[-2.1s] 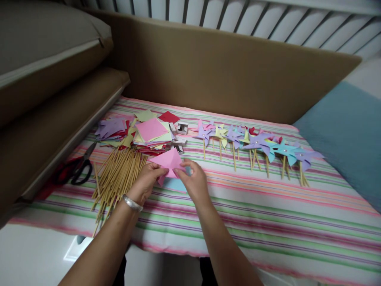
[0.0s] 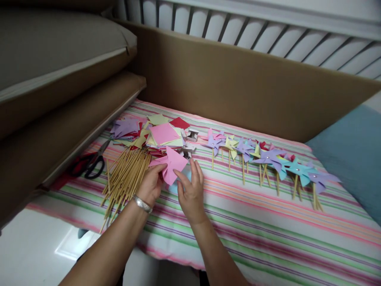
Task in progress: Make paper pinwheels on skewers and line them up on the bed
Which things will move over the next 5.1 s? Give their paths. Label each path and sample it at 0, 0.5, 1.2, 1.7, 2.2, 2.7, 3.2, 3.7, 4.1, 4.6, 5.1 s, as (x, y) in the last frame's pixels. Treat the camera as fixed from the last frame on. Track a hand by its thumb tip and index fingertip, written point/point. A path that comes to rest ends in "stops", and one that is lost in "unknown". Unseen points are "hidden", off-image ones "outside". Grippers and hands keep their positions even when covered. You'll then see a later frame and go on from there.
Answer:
pink paper pinwheel: (171, 164) (178, 168) (184, 171) (186, 171) (187, 181) (188, 181) (194, 172) (189, 173) (186, 175) (170, 168) (178, 170)
left hand: (170, 164)/(167, 162) (177, 168)/(172, 173) (183, 172)/(180, 176) (186, 173)/(182, 178) (186, 180)/(176, 182) (188, 178)/(183, 177) (191, 176)/(189, 176) (189, 176)/(185, 177) (186, 174)/(183, 176) (170, 165)/(168, 162) (178, 169)/(173, 173)
right hand: (182, 181)/(174, 170) (180, 177)/(178, 178) (184, 174)/(186, 178) (186, 173)/(187, 178) (192, 178)/(193, 165) (188, 180)/(193, 163) (197, 172)/(206, 162) (190, 173)/(200, 163) (189, 173)/(197, 164) (183, 181)/(174, 171) (180, 178)/(178, 178)

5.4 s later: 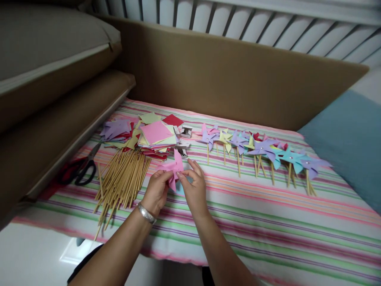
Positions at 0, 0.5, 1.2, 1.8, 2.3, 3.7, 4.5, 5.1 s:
pink paper pinwheel: (176, 169) (177, 169) (173, 169) (168, 204) (136, 278) (125, 174) (117, 156) (120, 157)
left hand: (176, 171)/(171, 175) (177, 171)/(175, 172) (174, 169)/(172, 167) (167, 203)/(165, 202) (134, 281)/(133, 277) (124, 182)/(124, 180) (115, 156)/(114, 157) (119, 158)/(117, 158)
right hand: (179, 172)/(178, 175) (180, 172)/(181, 176) (180, 172)/(180, 174) (175, 216)/(175, 206) outside/(174, 279) (169, 222)/(171, 220) (177, 152)/(179, 152) (174, 151)/(177, 150)

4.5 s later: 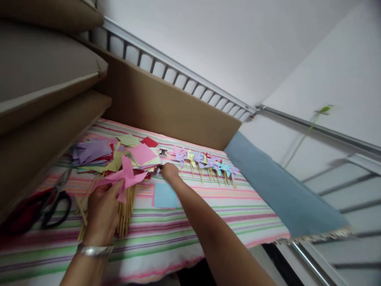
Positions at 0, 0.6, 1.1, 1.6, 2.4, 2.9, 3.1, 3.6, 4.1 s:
pink paper pinwheel: (125, 179) (130, 179) (136, 178) (137, 179) (143, 177) (147, 177) (151, 175) (156, 176) (157, 178)
small metal pin: hidden hidden hidden (168, 197) (167, 197) (168, 196) (168, 197) (168, 191) (168, 189)
left hand: (124, 179)/(121, 180) (130, 180)/(126, 180) (136, 178)/(133, 175) (138, 180)/(134, 176) (145, 176)/(139, 173) (149, 175)/(144, 173) (152, 175)/(148, 172) (158, 176)/(154, 174) (159, 178)/(154, 176)
right hand: (161, 171)/(161, 171) (158, 170)/(160, 170) (167, 185)/(168, 188) (173, 196)/(167, 195) (167, 193)/(161, 193) (172, 194)/(168, 194) (170, 196)/(167, 196) (171, 188)/(171, 188) (170, 188)/(169, 190)

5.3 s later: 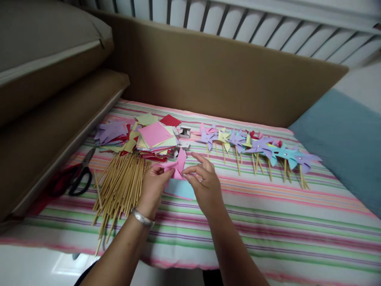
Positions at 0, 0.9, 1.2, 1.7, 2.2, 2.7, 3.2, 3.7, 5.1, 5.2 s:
pink paper pinwheel: (177, 167) (179, 170) (180, 170) (180, 172) (181, 173) (181, 175) (181, 176) (180, 175) (171, 167) (156, 159)
left hand: (176, 169)/(174, 165) (179, 171)/(175, 174) (180, 171)/(178, 173) (182, 173)/(180, 174) (182, 173)/(178, 178) (183, 176)/(179, 176) (183, 177)/(181, 174) (182, 177)/(178, 179) (169, 168)/(170, 161) (155, 161)/(154, 153)

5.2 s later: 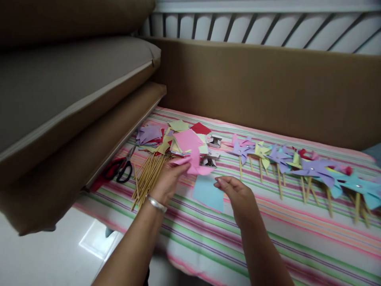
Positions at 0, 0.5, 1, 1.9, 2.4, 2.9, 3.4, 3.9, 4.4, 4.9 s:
pink paper pinwheel: (193, 164) (156, 149) (185, 162) (220, 191) (219, 191) stops
wooden skewer: hidden (174, 180) (189, 191) (223, 183) (223, 185) (221, 185) (221, 184) (219, 184) stops
left hand: (193, 165)/(191, 157) (157, 148)/(155, 143) (183, 163)/(182, 155) (218, 185)/(220, 185) (217, 185)/(218, 185) (216, 185)/(217, 185) stops
right hand: (218, 179)/(216, 180) (175, 173)/(177, 178) (192, 175)/(192, 178) (222, 184)/(223, 185) (220, 185)/(222, 184) stops

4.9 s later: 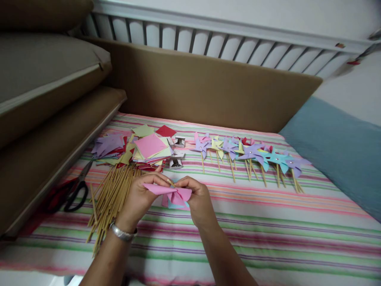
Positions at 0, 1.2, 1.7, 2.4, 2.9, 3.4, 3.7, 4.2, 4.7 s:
pink paper pinwheel: (173, 193) (172, 192) (172, 192) (174, 191) (173, 192) (174, 192) (174, 189) (173, 185) (166, 178)
left hand: (171, 186)/(170, 190) (171, 186)/(170, 190) (172, 186)/(171, 190) (172, 186)/(171, 187) (172, 185)/(172, 188) (172, 185)/(171, 189) (171, 184)/(167, 180) unknown
right hand: (174, 188)/(176, 187) (174, 188)/(175, 188) (175, 188)/(175, 189) (175, 187)/(174, 186) (175, 187)/(175, 187) (176, 188)/(174, 187) (173, 187)/(173, 183) (169, 189)/(170, 177) (179, 199)/(179, 198)

